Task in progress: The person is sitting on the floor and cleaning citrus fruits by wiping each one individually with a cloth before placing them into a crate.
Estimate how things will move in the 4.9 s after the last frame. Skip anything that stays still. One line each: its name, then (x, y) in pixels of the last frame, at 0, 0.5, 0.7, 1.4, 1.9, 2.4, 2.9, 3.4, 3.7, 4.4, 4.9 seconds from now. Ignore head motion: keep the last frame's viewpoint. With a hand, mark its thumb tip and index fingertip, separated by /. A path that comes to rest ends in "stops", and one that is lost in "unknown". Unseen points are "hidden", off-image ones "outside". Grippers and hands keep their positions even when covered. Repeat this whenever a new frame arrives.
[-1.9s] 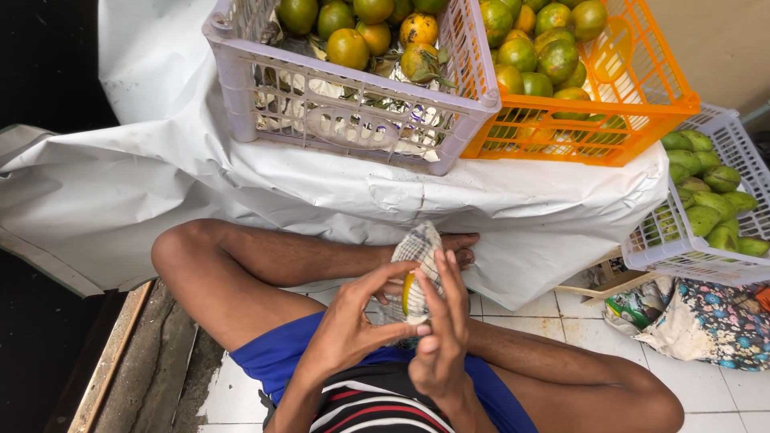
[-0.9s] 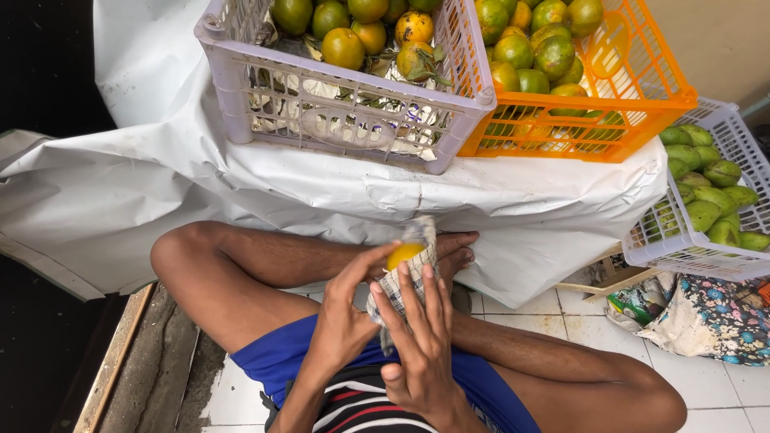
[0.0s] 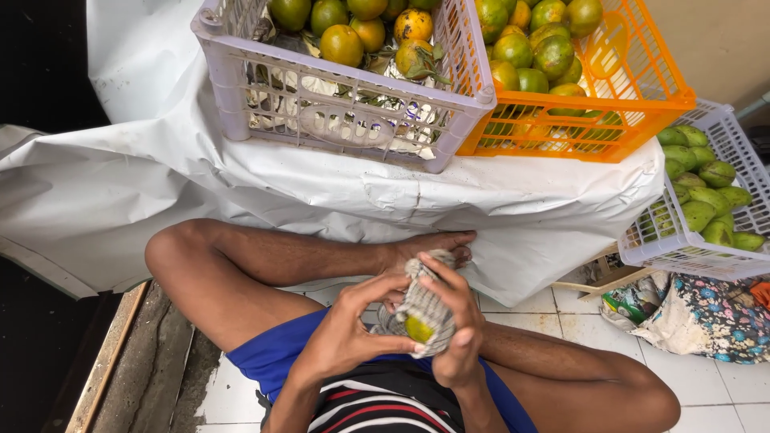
green-yellow citrus fruit: (422, 319) (407, 292) (401, 282) (398, 264) (404, 278) (418, 290) (424, 306) (427, 301) (408, 263) (424, 286) (433, 294)
checkered cloth: (427, 301) (419, 300) (416, 301) (400, 313) (410, 309) (430, 299) (433, 292) (438, 289) (406, 307) (395, 326) (401, 323)
left hand: (414, 352)/(416, 283) (406, 348)/(411, 278) (410, 322)/(394, 249) (405, 312)/(393, 241) (411, 327)/(398, 248) (419, 330)/(408, 261) (427, 348)/(415, 270) (432, 348)/(422, 266) (406, 310)/(392, 243) (428, 331)/(420, 262) (432, 342)/(430, 269)
right hand: (465, 327)/(417, 281) (449, 330)/(415, 278) (443, 332)/(440, 265) (408, 359)/(419, 290) (426, 351)/(444, 276) (458, 320)/(448, 254) (477, 321)/(442, 262) (475, 314)/(442, 254) (423, 342)/(433, 277) (448, 271)/(420, 263) (442, 275)/(413, 271)

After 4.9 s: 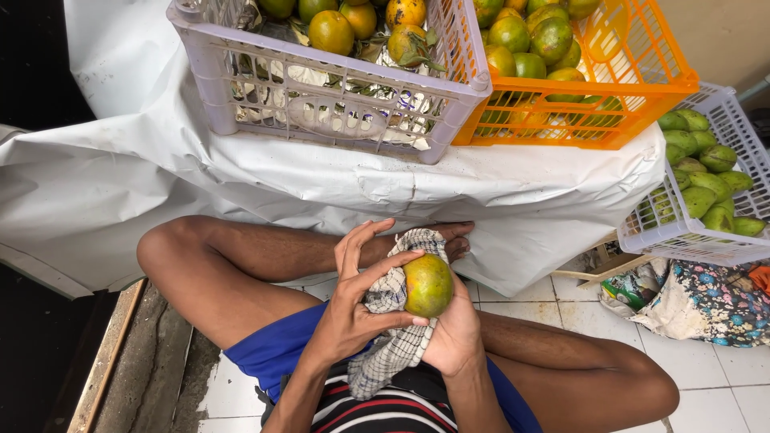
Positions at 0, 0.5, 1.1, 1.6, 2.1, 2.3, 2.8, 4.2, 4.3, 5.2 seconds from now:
green-yellow citrus fruit: (427, 285) (423, 265) (421, 309) (417, 299) (419, 315) (408, 276) (418, 283) outside outside hidden
checkered cloth: (395, 315) (412, 316) (415, 282) (412, 276) (416, 278) (412, 285) (426, 277) (424, 313) (425, 310) (555, 137)
left hand: (425, 333)/(423, 260) (432, 303)/(410, 243) (423, 347)/(409, 287) (417, 337)/(415, 272) (414, 354)/(412, 285) (414, 318)/(401, 244) (426, 328)/(417, 249) (516, 76)/outside (524, 8)/outside outside
right hand: (437, 265)/(406, 262) (447, 283)/(419, 258) (440, 294)/(419, 265) (426, 281)/(410, 249) (439, 293)/(418, 256) (432, 298)/(434, 250) (448, 302)/(448, 253) (458, 296)/(426, 292) (462, 294)/(429, 289) (655, 39)/outside

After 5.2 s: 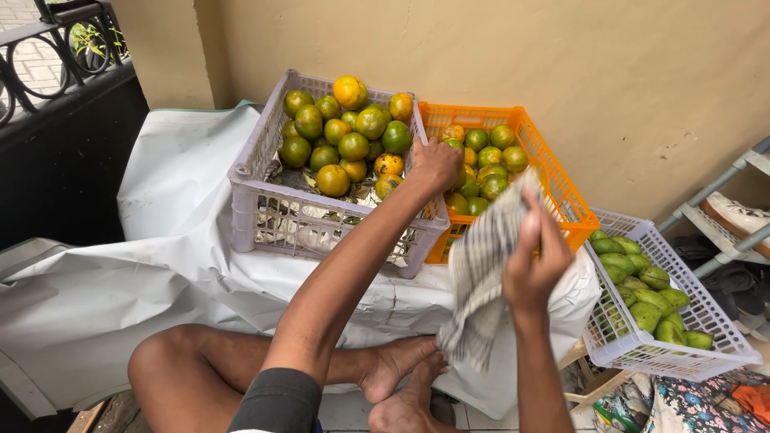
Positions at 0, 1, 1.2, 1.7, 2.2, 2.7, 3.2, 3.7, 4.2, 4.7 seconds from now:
yellow-orange citrus fruit: (333, 180) (337, 188) (339, 190) (336, 193) (382, 121) (387, 232) (376, 349) (383, 362) (385, 372) (389, 375)
checkered cloth: (487, 271) (481, 227) (481, 227) (480, 230) (477, 229) (490, 234) (425, 367) (406, 396) (405, 358) (407, 381)
left hand: (452, 168)/(446, 171) (336, 202)/(333, 181) (336, 208)/(339, 181) (324, 201)/(326, 191) (389, 142)/(372, 106) (358, 245)/(378, 212) (372, 368)/(365, 322) (384, 390)/(369, 335) (392, 405)/(380, 345) (394, 408)/(380, 342)
right hand: (529, 219)/(526, 192) (467, 169)/(478, 162) (466, 168)/(477, 161) (466, 169)/(477, 164) (477, 161)/(486, 145) (514, 239)/(520, 206) (442, 376)/(456, 344) (420, 371)/(432, 363) (395, 421)/(393, 381) outside/(402, 386)

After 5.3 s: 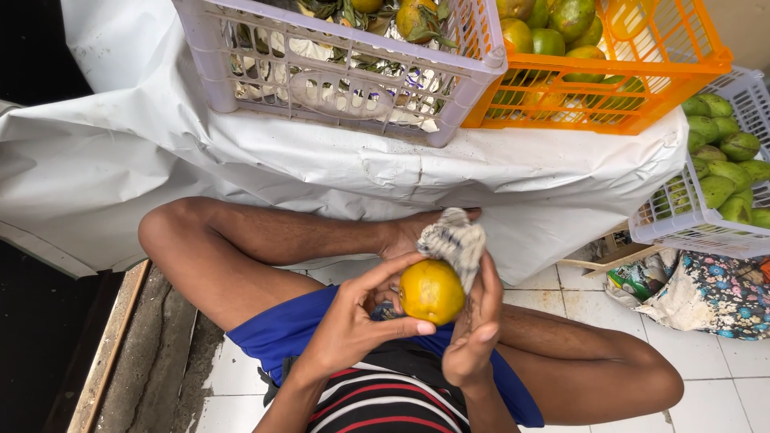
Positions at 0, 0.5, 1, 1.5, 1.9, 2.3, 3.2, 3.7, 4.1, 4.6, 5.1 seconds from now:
yellow-orange citrus fruit: (432, 292) (419, 293) (403, 266) (425, 280) (421, 291) (411, 261) (430, 299) (425, 302) (422, 305) (420, 298) (415, 293)
checkered cloth: (454, 245) (432, 255) (435, 252) (457, 253) (443, 261) (438, 274) (448, 271) (441, 307) (435, 316) (426, 335) (423, 329)
left hand: (429, 335)/(426, 257) (424, 330)/(415, 258) (422, 308)/(401, 238) (404, 303)/(408, 255) (413, 326)/(420, 249) (411, 301)/(397, 228) (432, 339)/(423, 265) (430, 344)/(423, 268) (430, 346)/(419, 267) (427, 346)/(415, 266) (427, 336)/(412, 257)
right hand: (496, 322)/(482, 252) (461, 325)/(434, 267) (401, 299)/(429, 270) (411, 314)/(451, 269) (425, 339)/(435, 280) (429, 359)/(426, 287) (486, 336)/(450, 272) (454, 311)/(454, 291) (457, 323)/(436, 280) (472, 334)/(433, 268) (468, 327)/(425, 257)

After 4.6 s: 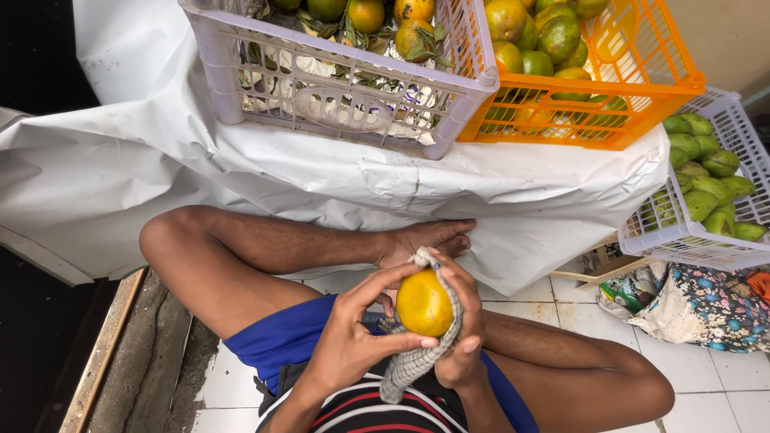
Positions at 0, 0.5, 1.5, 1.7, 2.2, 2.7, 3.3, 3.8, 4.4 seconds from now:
yellow-orange citrus fruit: (425, 302) (420, 297) (417, 303) (416, 286) (425, 293) (413, 278) (412, 281) (417, 276) (421, 287)
checkered cloth: (431, 337) (428, 331) (429, 312) (421, 325) (430, 315) (422, 318) (419, 321) (422, 312) (431, 301)
left hand: (431, 348)/(420, 271) (431, 339)/(417, 263) (424, 344)/(410, 271) (425, 333)/(408, 254) (433, 338)/(417, 260) (420, 320)/(408, 251) (418, 327)/(404, 252) (421, 322)/(410, 251) (427, 333)/(422, 259)
right hand: (475, 335)/(437, 273) (471, 328)/(429, 263) (451, 317)/(423, 272) (439, 344)/(440, 286) (437, 336)/(460, 292) (439, 352)/(446, 286) (432, 366)/(450, 293) (429, 368)/(443, 298) (436, 361)/(442, 289)

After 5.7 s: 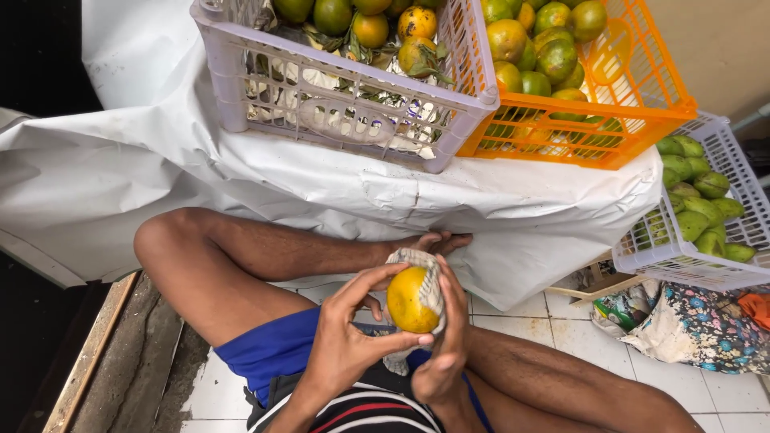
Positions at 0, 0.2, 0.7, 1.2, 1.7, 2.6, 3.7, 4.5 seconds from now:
yellow-orange citrus fruit: (414, 300) (408, 290) (409, 290) (413, 297) (412, 285) (399, 280) (412, 308) (417, 321)
checkered cloth: (426, 287) (419, 306) (421, 299) (421, 293) (405, 315) (400, 313) (422, 314) (423, 338)
left hand: (425, 345)/(407, 268) (415, 343)/(405, 266) (415, 339)/(405, 262) (424, 347)/(414, 268) (408, 338)/(408, 265) (406, 330)/(389, 253) (416, 350)/(413, 275) (420, 364)/(418, 284)
right hand: (453, 353)/(439, 279) (423, 371)/(410, 301) (430, 371)/(421, 295) (438, 380)/(417, 305) (420, 385)/(394, 306) (415, 379)/(407, 305) (429, 336)/(422, 289) (461, 337)/(435, 285)

